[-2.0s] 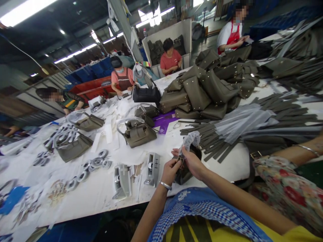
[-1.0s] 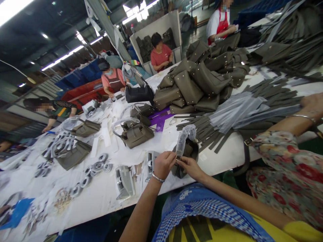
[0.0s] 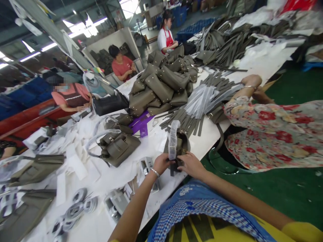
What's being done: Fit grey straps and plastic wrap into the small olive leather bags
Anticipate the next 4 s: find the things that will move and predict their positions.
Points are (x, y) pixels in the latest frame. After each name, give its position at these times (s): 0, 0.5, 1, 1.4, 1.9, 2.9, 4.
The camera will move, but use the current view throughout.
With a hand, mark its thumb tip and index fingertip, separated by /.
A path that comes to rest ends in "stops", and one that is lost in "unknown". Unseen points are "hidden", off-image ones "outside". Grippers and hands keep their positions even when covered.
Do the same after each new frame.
small olive leather bag: (177, 148) (177, 157) (172, 163) (173, 166) (172, 165) (170, 162) (174, 162)
white pen-shaped tool: (162, 116) (162, 116) (162, 116) (162, 116) (162, 116) (162, 116) (190, 134)
left hand: (174, 160)/(174, 157) (171, 153)/(170, 155) (171, 155)/(173, 155) (171, 159)/(174, 156) (169, 158)/(173, 157) (171, 156)/(172, 163) (174, 151)/(176, 156)
right hand: (179, 165)/(177, 159) (183, 147)/(176, 147) (179, 166)/(178, 165) (178, 171)/(177, 169) (181, 166)/(180, 169) (178, 161)/(182, 164) (188, 141)/(186, 142)

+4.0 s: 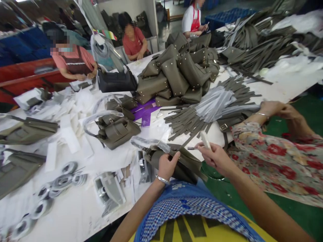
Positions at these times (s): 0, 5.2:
small olive leather bag: (177, 163) (76, 137)
right hand: (199, 147)/(196, 146) (196, 85)/(198, 87)

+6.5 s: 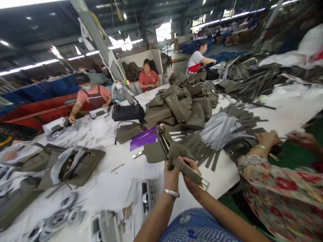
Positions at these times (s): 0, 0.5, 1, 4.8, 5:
small olive leather bag: (171, 152) (170, 178) (171, 185) (182, 178) (177, 175)
left hand: (179, 159)/(174, 151) (161, 191)/(161, 184) (159, 209)/(160, 186) (179, 186)/(176, 189) (173, 183)/(172, 194)
right hand: (183, 168)/(179, 159) (193, 192)/(187, 187) (186, 188)/(179, 187) unknown

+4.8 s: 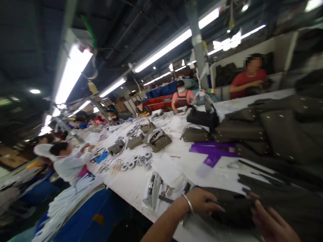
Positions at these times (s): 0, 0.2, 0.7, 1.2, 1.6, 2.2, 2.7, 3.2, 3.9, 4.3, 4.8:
small olive leather bag: (230, 208) (224, 200) (227, 202) (226, 203) (224, 202) (224, 201) (224, 201) (225, 203) (232, 208) (240, 211) (238, 209)
grey leather strap: hidden (230, 196) (239, 202) (243, 206) (255, 218) (256, 219) (260, 223) (258, 222) (259, 222) (267, 219) (264, 219)
left hand: (220, 210)/(215, 210) (214, 201)/(209, 209) (214, 198)/(208, 203) (213, 200)/(213, 201) (204, 195)/(215, 193) (209, 201)/(216, 193) (215, 206)/(218, 202) (216, 204)/(221, 199) (241, 211)/(241, 210) (239, 206)/(237, 208) (239, 205)/(238, 210)

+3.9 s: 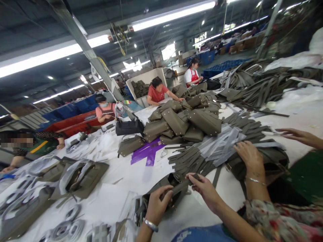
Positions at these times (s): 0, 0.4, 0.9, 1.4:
grey leather strap: (180, 186) (181, 181) (180, 182) (179, 178)
right hand: (189, 174)/(186, 175) (193, 167)/(187, 170) (194, 169)/(187, 172) (188, 171)/(181, 171)

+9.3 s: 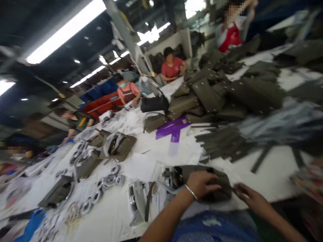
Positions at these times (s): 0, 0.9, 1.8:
left hand: (222, 192)/(219, 181) (224, 193)/(214, 183) (219, 193)/(214, 189)

